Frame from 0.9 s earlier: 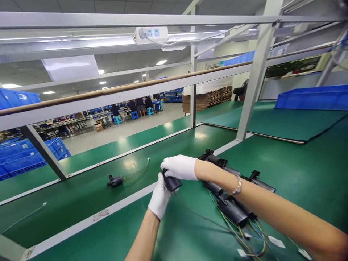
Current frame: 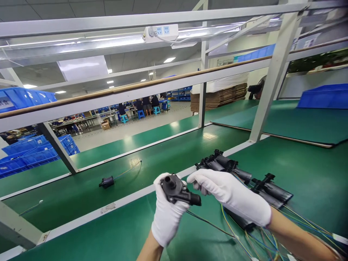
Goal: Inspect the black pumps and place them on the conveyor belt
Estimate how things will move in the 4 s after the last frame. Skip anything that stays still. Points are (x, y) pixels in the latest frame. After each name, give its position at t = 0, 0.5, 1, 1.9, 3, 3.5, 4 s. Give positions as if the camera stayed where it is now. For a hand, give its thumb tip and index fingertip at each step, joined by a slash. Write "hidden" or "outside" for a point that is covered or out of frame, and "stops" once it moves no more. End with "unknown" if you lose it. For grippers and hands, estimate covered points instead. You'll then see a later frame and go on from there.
black pump with wires: (175, 189) (185, 197) (218, 181) (177, 159) hidden (61, 224) (61, 224)
black pump with wires: hidden hidden hidden hidden (171, 192) (161, 218) (165, 230)
left hand: (183, 192)/(169, 177) (191, 200)/(165, 183) (214, 209)/(212, 211) (179, 208)/(177, 199) (159, 182)/(191, 193) (187, 231)/(167, 194) (184, 223)/(162, 191)
right hand: (195, 177)/(187, 186) (193, 199)/(199, 203) (239, 178)/(232, 191) (179, 159)/(181, 157) (166, 168)/(166, 171) (183, 181)/(185, 199) (187, 218)/(193, 217)

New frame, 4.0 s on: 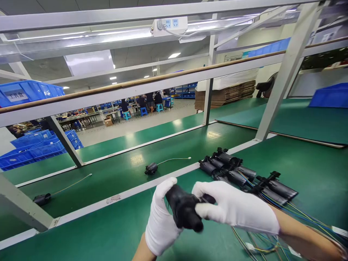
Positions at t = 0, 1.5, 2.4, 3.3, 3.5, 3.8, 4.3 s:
black pump with wires: (184, 207) (202, 136) (178, 161) stops
black pump with wires: (243, 208) (243, 208) (228, 199) (178, 216) (188, 218) (190, 215) (186, 210)
left hand: (190, 212)/(170, 182) (182, 205)/(184, 197) (209, 203)/(206, 199) (161, 216)/(193, 206) (206, 247)/(180, 195) (202, 238)/(182, 195) (198, 233)/(178, 192)
right hand: (194, 207)/(199, 207) (202, 143)/(204, 141) (221, 187)/(222, 187) (192, 190)/(198, 204) (218, 199)/(213, 220) (218, 201)/(211, 223) (210, 196)/(205, 218)

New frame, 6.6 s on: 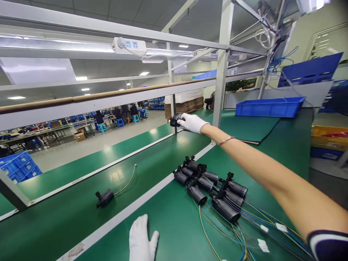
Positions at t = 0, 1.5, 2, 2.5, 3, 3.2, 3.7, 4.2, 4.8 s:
black pump with wires: (176, 120) (167, 189) stops
black pump with wires: (196, 194) (195, 198) outside outside outside outside outside outside outside
left hand: (151, 231)/(145, 216) (155, 242)/(153, 231) outside/(191, 253) outside/(214, 257) (170, 254)/(194, 246) (168, 253)/(190, 254) outside outside/(147, 233) outside/(144, 234)
right hand: (177, 123)/(178, 123) (184, 189)/(185, 186) outside outside outside outside outside outside outside

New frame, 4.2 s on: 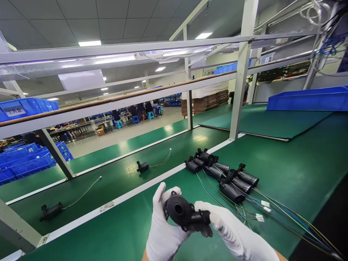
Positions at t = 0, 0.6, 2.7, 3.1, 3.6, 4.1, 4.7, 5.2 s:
black pump with wires: (182, 211) (182, 207) (154, 159) stops
black pump with wires: (192, 165) (192, 165) (191, 165) (168, 181) (159, 198) (166, 203) (167, 200) (181, 191)
left hand: (188, 218)/(163, 185) (190, 221)/(160, 184) (166, 196)/(165, 193) (157, 173)/(176, 177) (147, 193)/(170, 189) (177, 212)/(157, 190) (178, 209)/(157, 190) (138, 195)/(137, 185)
right hand: (213, 217)/(205, 231) (200, 200)/(200, 222) (185, 160)/(186, 158) (161, 166)/(160, 167) (172, 174)/(175, 184) (181, 188)/(183, 214) (171, 194)/(181, 206) (187, 184)/(184, 196)

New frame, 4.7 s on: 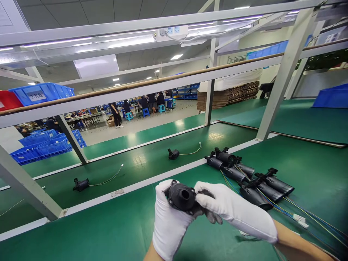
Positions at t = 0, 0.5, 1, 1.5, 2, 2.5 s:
black pump with wires: (184, 198) (200, 190) (208, 163) (227, 105) (218, 135) (219, 139)
left hand: (195, 209)/(172, 186) (149, 188)/(148, 177) (163, 183)/(158, 176) (187, 193)/(185, 184) unknown
right hand: (191, 194)/(199, 206) (210, 185)/(204, 196) (220, 154)/(225, 169) (226, 109)/(228, 107) (218, 138)/(220, 137) (216, 146)/(218, 145)

